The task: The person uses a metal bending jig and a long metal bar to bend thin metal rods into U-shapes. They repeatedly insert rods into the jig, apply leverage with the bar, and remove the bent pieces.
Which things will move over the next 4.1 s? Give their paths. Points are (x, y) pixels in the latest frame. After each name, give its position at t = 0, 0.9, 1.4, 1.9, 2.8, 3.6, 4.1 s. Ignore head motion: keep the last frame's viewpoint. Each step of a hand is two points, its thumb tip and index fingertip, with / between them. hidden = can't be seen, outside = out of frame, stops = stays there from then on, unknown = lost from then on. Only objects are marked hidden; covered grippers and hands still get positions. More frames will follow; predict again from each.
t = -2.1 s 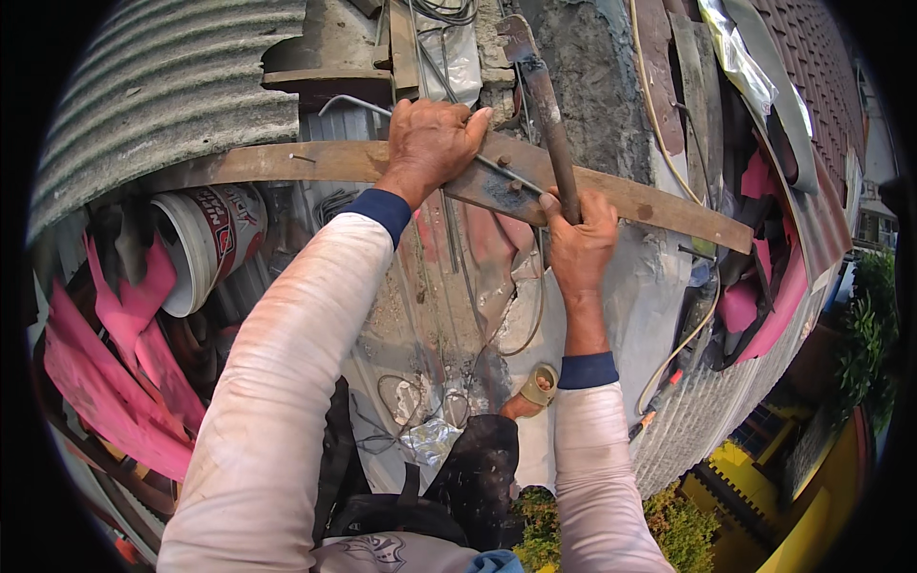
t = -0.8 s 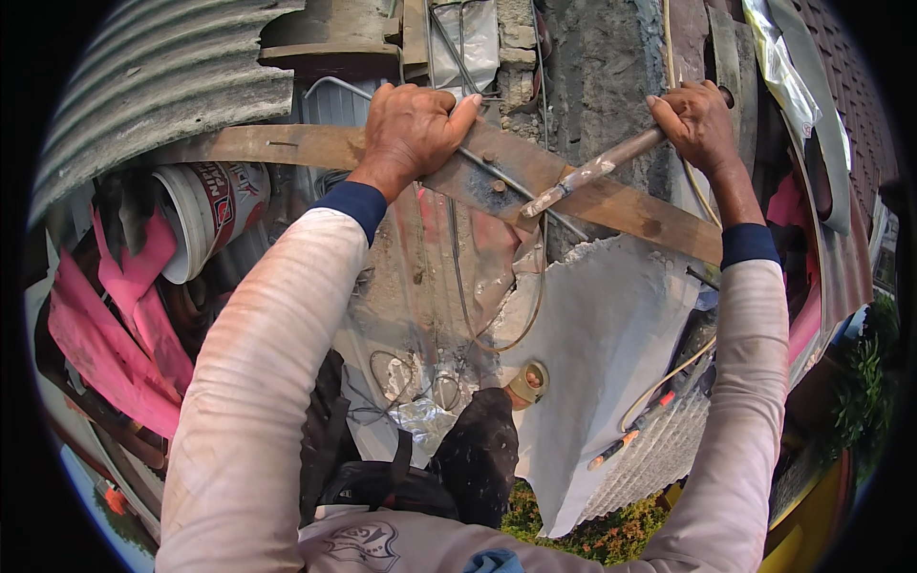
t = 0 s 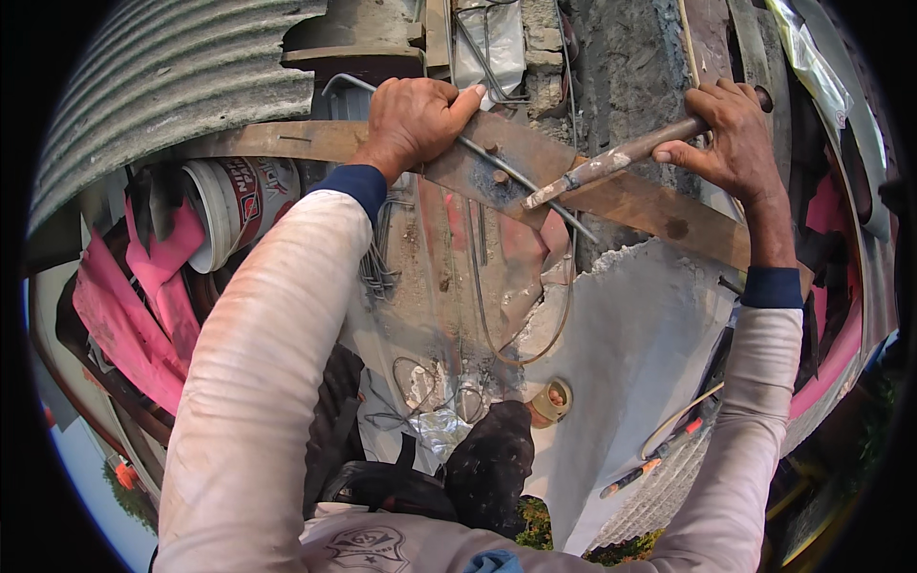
long rusty metal bending bar: (640, 148) (653, 234) (639, 256) (631, 260) (617, 265) (669, 198) (624, 81)
thin metal rod with bent end: (461, 139) (471, 130) (466, 133) (470, 122) (466, 125) (470, 120) (443, 118)
left hand: (481, 91)/(451, 109) (485, 88)/(456, 102) (482, 87)/(450, 105) (490, 95)/(459, 103) (492, 92)/(460, 105) (506, 96)/(479, 110) (491, 92)/(464, 110)
right hand: (650, 167)/(701, 123) (642, 249)/(710, 266) (629, 272)/(692, 302) (627, 282)/(677, 315) (644, 308)/(677, 345) (653, 271)/(667, 302) (628, 157)/(649, 173)

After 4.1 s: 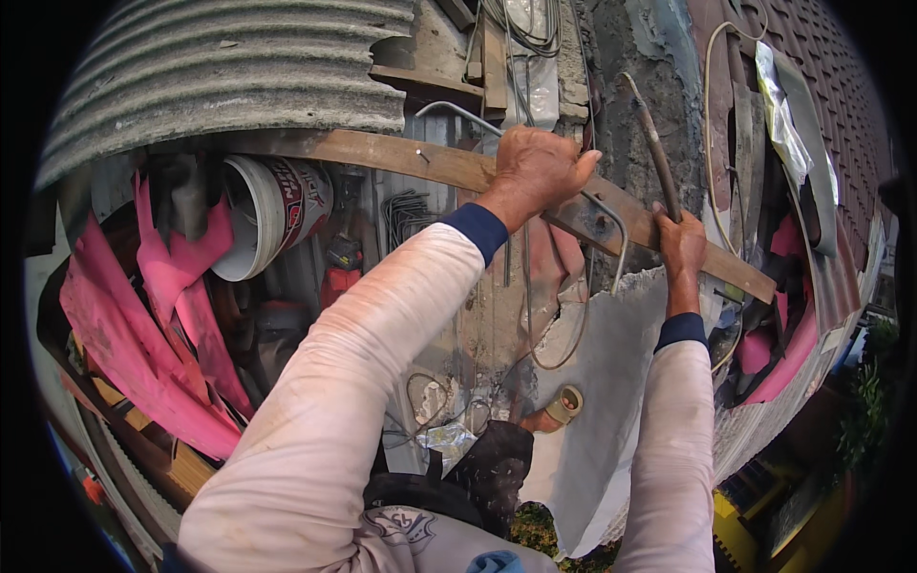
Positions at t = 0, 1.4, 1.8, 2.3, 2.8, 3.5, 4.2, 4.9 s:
long rusty metal bending bar: (658, 150) (669, 153) (653, 157) (629, 154) (618, 164) (626, 164) (660, 180) (641, 158)
left hand: (596, 158)/(565, 164) (362, 196)/(396, 185) (341, 152)/(371, 141) (333, 145)/(357, 138) (327, 144)/(352, 139) (400, 349)/(397, 361) (371, 303)/(367, 311) (286, 333)/(289, 340)
right hand: (657, 206)/(666, 217) (668, 211)/(673, 231) (654, 204)/(664, 226) (639, 200)/(651, 218) (629, 215)/(640, 222) (640, 220)/(651, 231) (658, 222)/(663, 233) (644, 211)/(650, 217)

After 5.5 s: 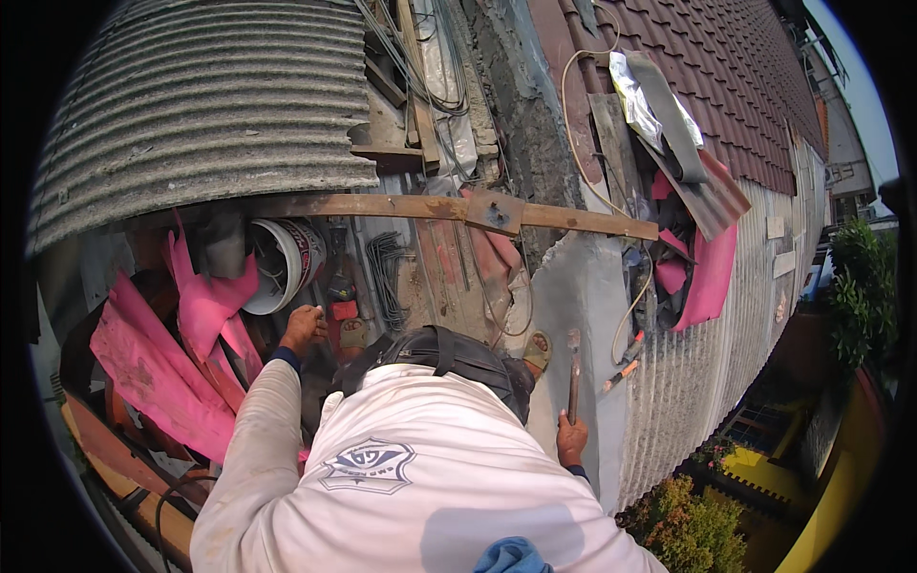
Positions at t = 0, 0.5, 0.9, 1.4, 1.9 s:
long rusty metal bending bar: (575, 381) (563, 415) (510, 362) (503, 378) (503, 362)
short straight thin metal rod: hidden hidden (462, 267) (451, 243) (420, 264)
left hand: (320, 306)/(321, 312) (358, 309)/(360, 317) (447, 293)/(445, 297) (456, 261)/(447, 262) (407, 285)/(408, 289)
right hand: (561, 411)/(563, 421) (545, 440)/(541, 454) (488, 384)/(485, 396) (483, 394)/(481, 400) (482, 378)/(479, 391)

